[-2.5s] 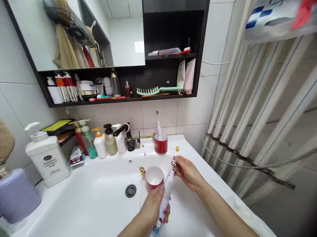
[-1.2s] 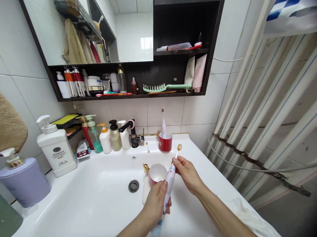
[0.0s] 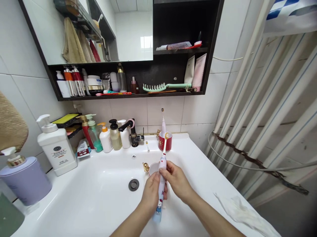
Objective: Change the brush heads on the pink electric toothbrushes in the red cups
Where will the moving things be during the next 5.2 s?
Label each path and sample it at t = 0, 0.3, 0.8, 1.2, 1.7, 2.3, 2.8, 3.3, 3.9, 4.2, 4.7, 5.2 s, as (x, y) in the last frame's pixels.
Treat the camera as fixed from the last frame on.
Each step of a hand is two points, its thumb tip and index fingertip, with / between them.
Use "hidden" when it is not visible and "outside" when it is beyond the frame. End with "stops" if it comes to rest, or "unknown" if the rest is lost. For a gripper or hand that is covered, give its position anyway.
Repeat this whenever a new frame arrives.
Hello Kitty electric toothbrush handle: (161, 188) (165, 157) (173, 156) (187, 134) (184, 130) stops
pink and blue electric toothbrush handle: (163, 129) (163, 129) (163, 129) (163, 129) (163, 129) (160, 160) (168, 152) (167, 187) (168, 184) (169, 188) (169, 189) (169, 190)
red cup with gold handle: (155, 171) (159, 179) (176, 172) (190, 148) (185, 143) stops
red cup with gold handle: (165, 142) (165, 142) (165, 142) (165, 142) (168, 138) (164, 179) (161, 184) (159, 174) stops
brush head with pale orange bristles: (165, 142) (174, 127) (174, 131) (189, 115) (186, 114) stops
brush head with dark bristles: (163, 113) (163, 113) (163, 113) (163, 113) (163, 113) (161, 138) (183, 123) (173, 142) (178, 144) stops
left hand: (160, 171)/(166, 181) (158, 184)/(161, 178) (175, 175)/(177, 177) (188, 147)/(190, 149) (173, 140)/(173, 135) (162, 178)/(163, 179) (157, 180)/(161, 174) (163, 174)/(171, 184) (169, 178)/(171, 189) (168, 178)/(173, 189) stops
right hand: (164, 165)/(162, 168) (166, 148)/(165, 144) (172, 150)/(170, 149) (186, 130)/(184, 131) (184, 126)/(186, 125) (159, 155)/(158, 153) (171, 143)/(169, 139) (171, 151)/(166, 152) (174, 151)/(172, 154) (175, 152)/(173, 154) stops

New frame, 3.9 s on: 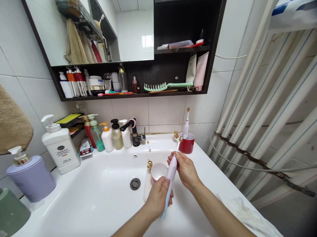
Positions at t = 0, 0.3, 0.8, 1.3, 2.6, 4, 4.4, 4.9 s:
pink and blue electric toothbrush handle: (169, 184) (170, 188) (170, 189) (170, 190) (160, 179) (169, 192) stops
brush head with dark bristles: (179, 144) (178, 144) (179, 146) (180, 146) hidden (152, 145) stops
brush head with yellow bristles: (149, 145) (149, 145) (149, 145) (149, 145) (149, 145) (186, 147) (185, 146) (183, 145)
left hand: (169, 178)/(172, 189) (169, 178)/(173, 189) (168, 178)/(174, 189) (168, 177)/(174, 191) (152, 165)/(160, 174) (168, 178)/(175, 192) stops

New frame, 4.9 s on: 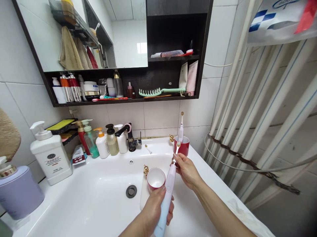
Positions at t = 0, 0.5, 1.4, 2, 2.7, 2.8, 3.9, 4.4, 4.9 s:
pink and blue electric toothbrush handle: (166, 199) (166, 199) (165, 191) (159, 182) (151, 193) (151, 193) (160, 157) (163, 133) (160, 132)
red cup with gold handle: (156, 180) (156, 180) (156, 180) (156, 180) (156, 180) (156, 180) (162, 173) (165, 147) (162, 146)
brush head with yellow bristles: (177, 149) (177, 149) (176, 148) (149, 140) (126, 155) (125, 156) (158, 133) (163, 118) (160, 117)
left hand: (164, 183)/(172, 199) (162, 183)/(172, 198) (165, 185)/(167, 196) (141, 165)/(145, 164) (132, 161)/(137, 163) (132, 161)/(137, 163) (159, 177)/(164, 175) (164, 148)/(166, 146) (159, 144)/(158, 136)
right hand: (173, 154)/(175, 160) (172, 154)/(174, 161) (171, 155)/(172, 163) (155, 171)/(154, 179) (145, 184)/(147, 195) (145, 185)/(147, 195) (159, 157)/(157, 156) (161, 135)/(162, 134) (166, 134)/(166, 128)

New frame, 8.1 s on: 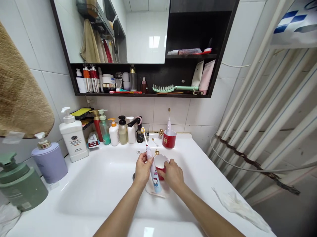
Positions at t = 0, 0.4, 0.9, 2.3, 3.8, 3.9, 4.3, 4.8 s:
Hello Kitty electric toothbrush handle: (154, 170) (157, 174) (167, 186) (170, 184) (159, 171) (160, 173) (172, 184) (174, 183)
brush head with pale orange bristles: (145, 136) (152, 138) (167, 145) (180, 144) (152, 142) stops
brush head with dark bristles: (155, 142) (155, 142) (155, 142) (155, 142) (154, 139) (157, 137) (184, 148) (186, 147)
left hand: (153, 157)/(150, 154) (159, 161)/(155, 158) (172, 172)/(168, 168) (168, 166)/(174, 179) (155, 157)/(163, 165) (157, 157)/(165, 167) (171, 168)/(177, 181) (173, 169)/(177, 182)
right hand: (160, 170)/(165, 170) (163, 170)/(165, 171) (168, 155)/(164, 156) (178, 150)/(176, 153) (155, 137)/(155, 136) (158, 138)/(158, 138) (180, 149)/(181, 154) (182, 149)/(183, 155)

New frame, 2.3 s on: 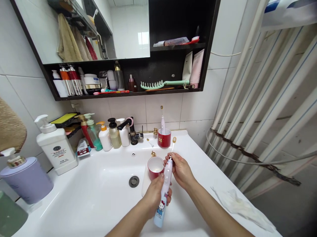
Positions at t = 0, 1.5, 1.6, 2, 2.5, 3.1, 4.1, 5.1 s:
Hello Kitty electric toothbrush handle: (164, 193) (155, 179) (156, 181) (167, 192) (168, 191) (166, 192) (165, 191) (166, 152)
brush head with pale orange bristles: (173, 145) (147, 144) stops
brush head with dark bristles: (150, 142) (148, 141) (151, 138) (177, 149) (179, 148) (177, 146) (175, 146) (183, 124)
left hand: (162, 171)/(170, 184) (147, 161)/(157, 169) (149, 162)/(159, 172) (164, 174)/(172, 187) (166, 175)/(173, 187) (166, 174)/(172, 186) (166, 173)/(170, 184) (153, 170)/(155, 167)
right hand: (171, 152)/(170, 155) (148, 138)/(149, 137) (151, 139)/(151, 138) (173, 150)/(175, 156) (175, 150)/(177, 156) (173, 151)/(175, 157) (170, 153)/(172, 162) (166, 146)/(165, 144)

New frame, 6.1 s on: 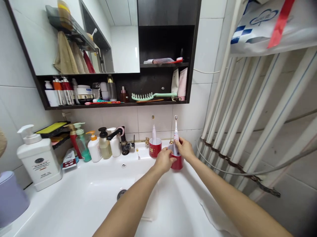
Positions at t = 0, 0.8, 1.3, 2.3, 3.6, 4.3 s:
Hello Kitty electric toothbrush handle: (176, 144) (175, 136) (173, 137) stops
pink and blue electric toothbrush handle: (154, 135) (154, 135) (155, 152) (149, 187) (156, 202) (156, 203)
red cup with gold handle: (176, 160) (176, 150) stops
red cup with gold handle: (155, 147) (154, 145) (156, 166) (141, 183) stops
brush head with yellow bristles: (153, 120) (153, 120) (157, 132) (150, 143) (165, 153) (165, 155)
left hand: (175, 160)/(175, 158) (166, 147)/(166, 139) (155, 170)/(156, 166) (142, 174)/(152, 183) (151, 181)/(160, 200) (152, 182)/(161, 200)
right hand: (175, 140)/(172, 141) (177, 134)/(177, 132) (161, 151)/(161, 145) (149, 164)/(145, 166) (161, 159)/(160, 163) (161, 160)/(160, 163)

